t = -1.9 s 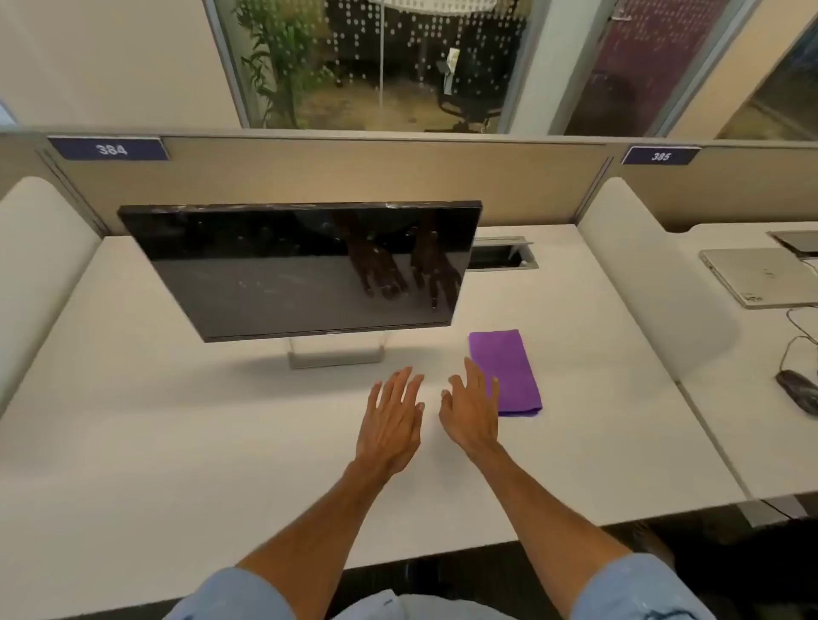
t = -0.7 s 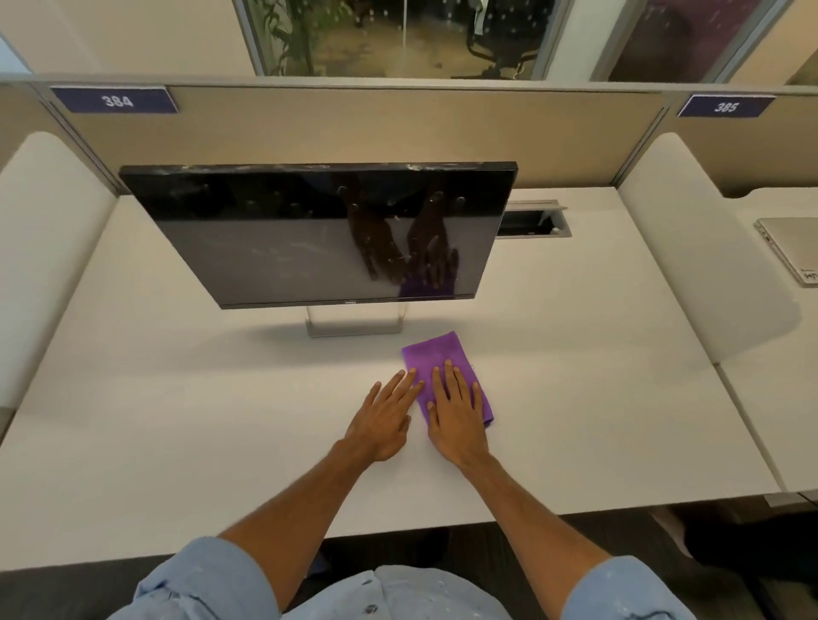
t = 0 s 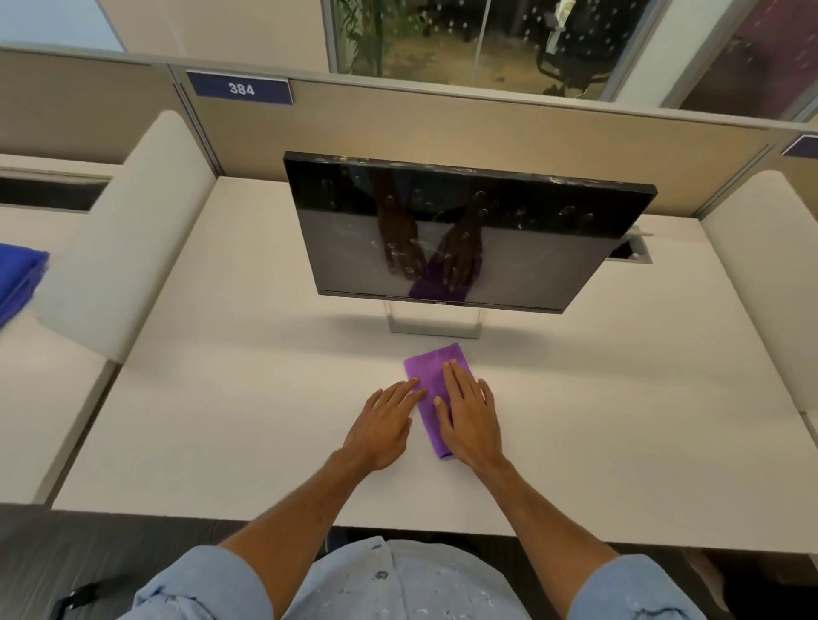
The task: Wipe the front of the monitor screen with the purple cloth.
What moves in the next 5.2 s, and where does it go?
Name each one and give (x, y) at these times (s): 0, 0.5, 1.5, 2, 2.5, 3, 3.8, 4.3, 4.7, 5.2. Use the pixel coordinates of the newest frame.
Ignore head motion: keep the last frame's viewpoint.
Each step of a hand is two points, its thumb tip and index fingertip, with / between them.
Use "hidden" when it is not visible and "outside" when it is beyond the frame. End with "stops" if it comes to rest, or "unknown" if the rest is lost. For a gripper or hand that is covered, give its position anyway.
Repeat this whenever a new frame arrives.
purple cloth: (441, 394) (443, 391) (354, 219) (313, 164) (375, 134) (384, 175) (408, 184) (369, 160) (460, 188) (456, 155)
left hand: (409, 415)/(420, 383) (403, 411)/(418, 374) (315, 234)/(278, 187) (323, 230)/(288, 183) (321, 230)/(285, 183) (319, 219)/(280, 170) (293, 187)/(282, 147) (309, 189)/(301, 146) (307, 189)/(302, 151) (314, 190)/(299, 151)
right hand: (435, 398)/(447, 367) (426, 402)/(436, 366) (384, 246)/(364, 195) (315, 186)/(278, 131) (378, 155)/(350, 104) (378, 195)/(360, 134) (399, 206)/(387, 138) (358, 192)/(342, 122) (442, 217)/(445, 141) (438, 185)/(420, 121)

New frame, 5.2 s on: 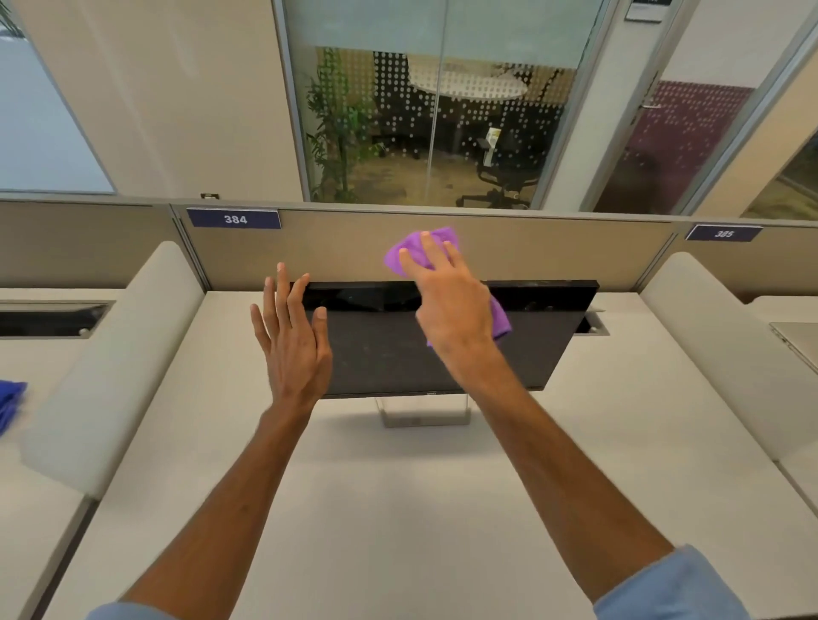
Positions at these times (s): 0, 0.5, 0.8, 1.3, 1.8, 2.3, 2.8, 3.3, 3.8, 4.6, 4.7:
purple cloth: (442, 277) (533, 299) (473, 278) (583, 297) (500, 284) (597, 301) (523, 298) (612, 306) (504, 290) (434, 286) (503, 275)
left hand: (317, 309)/(304, 277) (322, 304)/(309, 278) (332, 306)/(310, 274) (334, 308)/(308, 275) (333, 311)/(305, 278) (330, 309)/(311, 277) (331, 308)/(309, 277) (335, 307)/(307, 275) (338, 308)/(305, 275) (325, 309)/(284, 272) (318, 313)/(269, 280)
right hand: (427, 298)/(407, 251) (514, 310)/(511, 273) (455, 295)/(441, 258) (563, 319)/(569, 272) (490, 306)/(475, 257) (584, 328)/(591, 273) (524, 321)/(516, 266) (599, 308)/(604, 285) (522, 294)/(505, 249) (462, 311)/(449, 247) (503, 301)/(509, 245)

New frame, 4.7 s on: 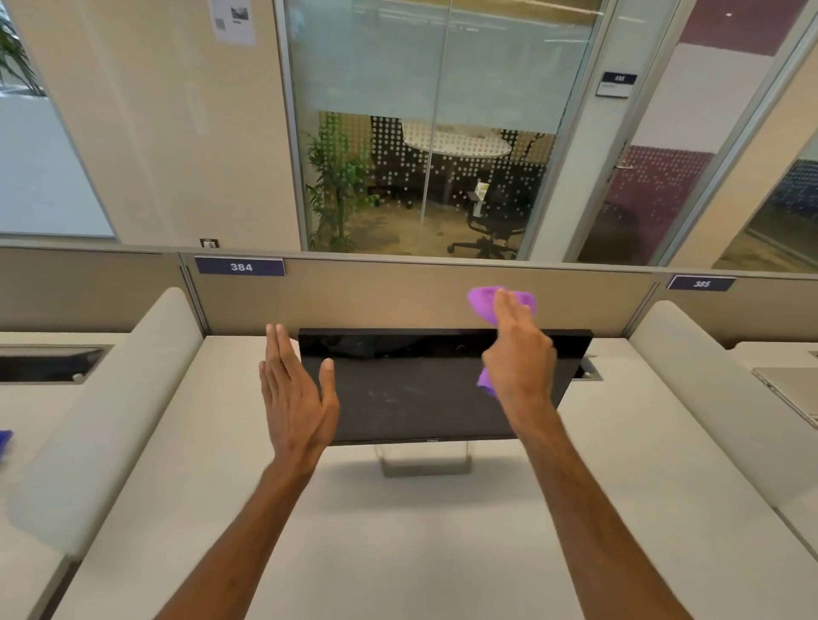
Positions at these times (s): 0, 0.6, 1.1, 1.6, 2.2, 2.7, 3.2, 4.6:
purple cloth: (504, 326) (347, 350) (432, 346) (343, 324) (275, 356) (356, 343) (358, 389) (359, 428)
left hand: (326, 362)/(281, 329) (351, 393)/(306, 339) (343, 416)/(303, 353) (332, 415)/(300, 351) (333, 420)/(310, 362) (298, 359)/(297, 326) (291, 358)/(295, 328) (296, 364)/(297, 330)
right hand: (505, 350)/(508, 298) (360, 374)/(340, 321) (412, 368)/(417, 332) (356, 333)/(342, 290) (290, 364)/(272, 321) (361, 354)/(338, 324) (366, 401)/(322, 386) (362, 443)/(318, 428)

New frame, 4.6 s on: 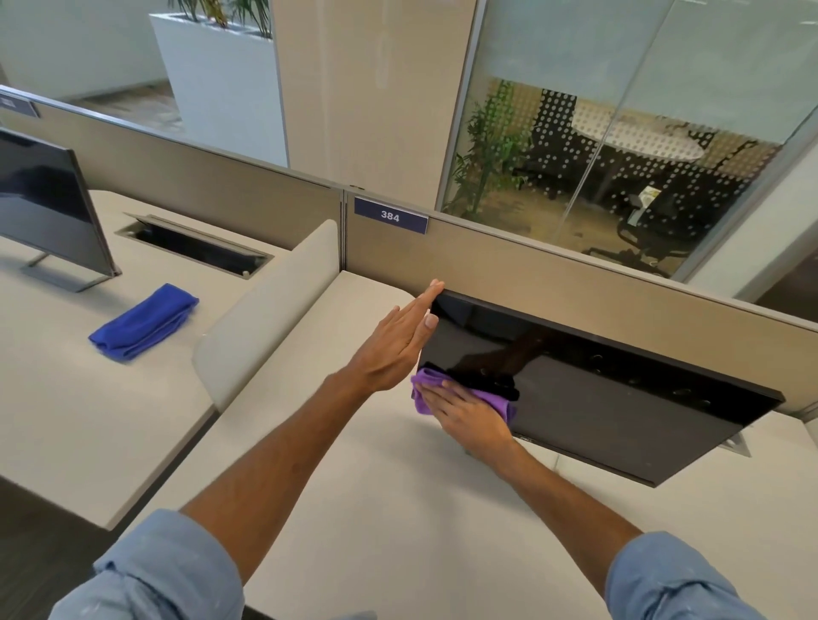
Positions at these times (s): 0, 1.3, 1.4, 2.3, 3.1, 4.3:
purple cloth: (460, 398) (481, 325) (472, 348) (491, 417) (482, 412) (536, 355)
left hand: (432, 316)/(439, 285) (433, 314)/(438, 283) (435, 315)/(440, 284) (464, 316)/(464, 289) (458, 313)/(462, 286) (465, 323)/(466, 290)
right hand: (458, 412)/(424, 383) (489, 350)/(457, 315) (482, 366)/(448, 334) (480, 432)/(453, 404) (478, 427)/(446, 398) (511, 369)/(559, 351)

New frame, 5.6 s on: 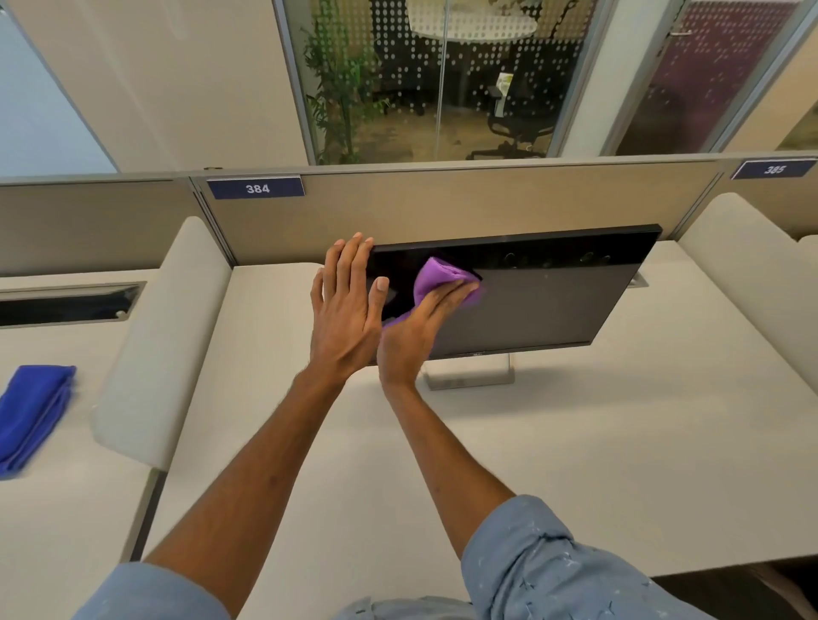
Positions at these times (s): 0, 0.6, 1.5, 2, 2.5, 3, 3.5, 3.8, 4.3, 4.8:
purple cloth: (438, 289) (432, 274) (410, 316) (476, 287) (511, 273) (463, 295) (611, 262) (499, 274) (577, 262) (463, 294)
left hand: (378, 278)/(363, 242) (384, 277)/(363, 240) (378, 275)/(362, 240) (379, 273)/(363, 241) (380, 274)/(365, 240) (434, 264)/(429, 229) stops
right hand: (405, 301)/(458, 283) (411, 293)/(443, 252) (386, 347)/(368, 311) (453, 311)/(487, 265) (507, 304)/(530, 249) (435, 323)/(423, 279) (578, 291)/(625, 242) (491, 307)/(491, 253) (568, 295)/(602, 243) (444, 324)/(451, 272)

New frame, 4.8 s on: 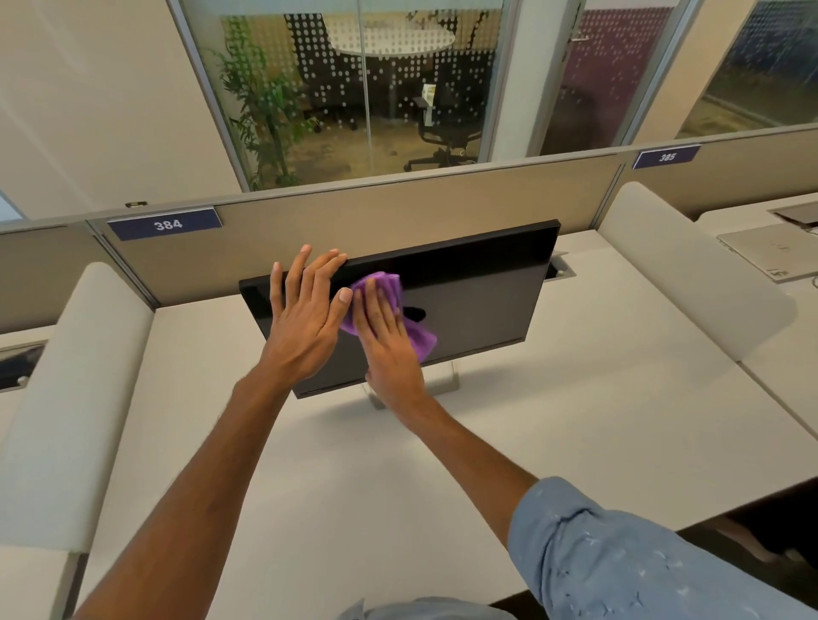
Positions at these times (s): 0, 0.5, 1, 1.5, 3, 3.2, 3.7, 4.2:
purple cloth: (386, 313) (517, 272) (391, 309) (446, 325) (449, 347) (470, 289) (490, 302) (508, 270)
right hand: (373, 345)/(369, 293) (487, 303)/(536, 267) (377, 340)/(398, 289) (425, 340)/(466, 316) (433, 351)/(483, 331) (442, 310)/(482, 269) (465, 323)/(513, 295) (480, 294)/(523, 259)

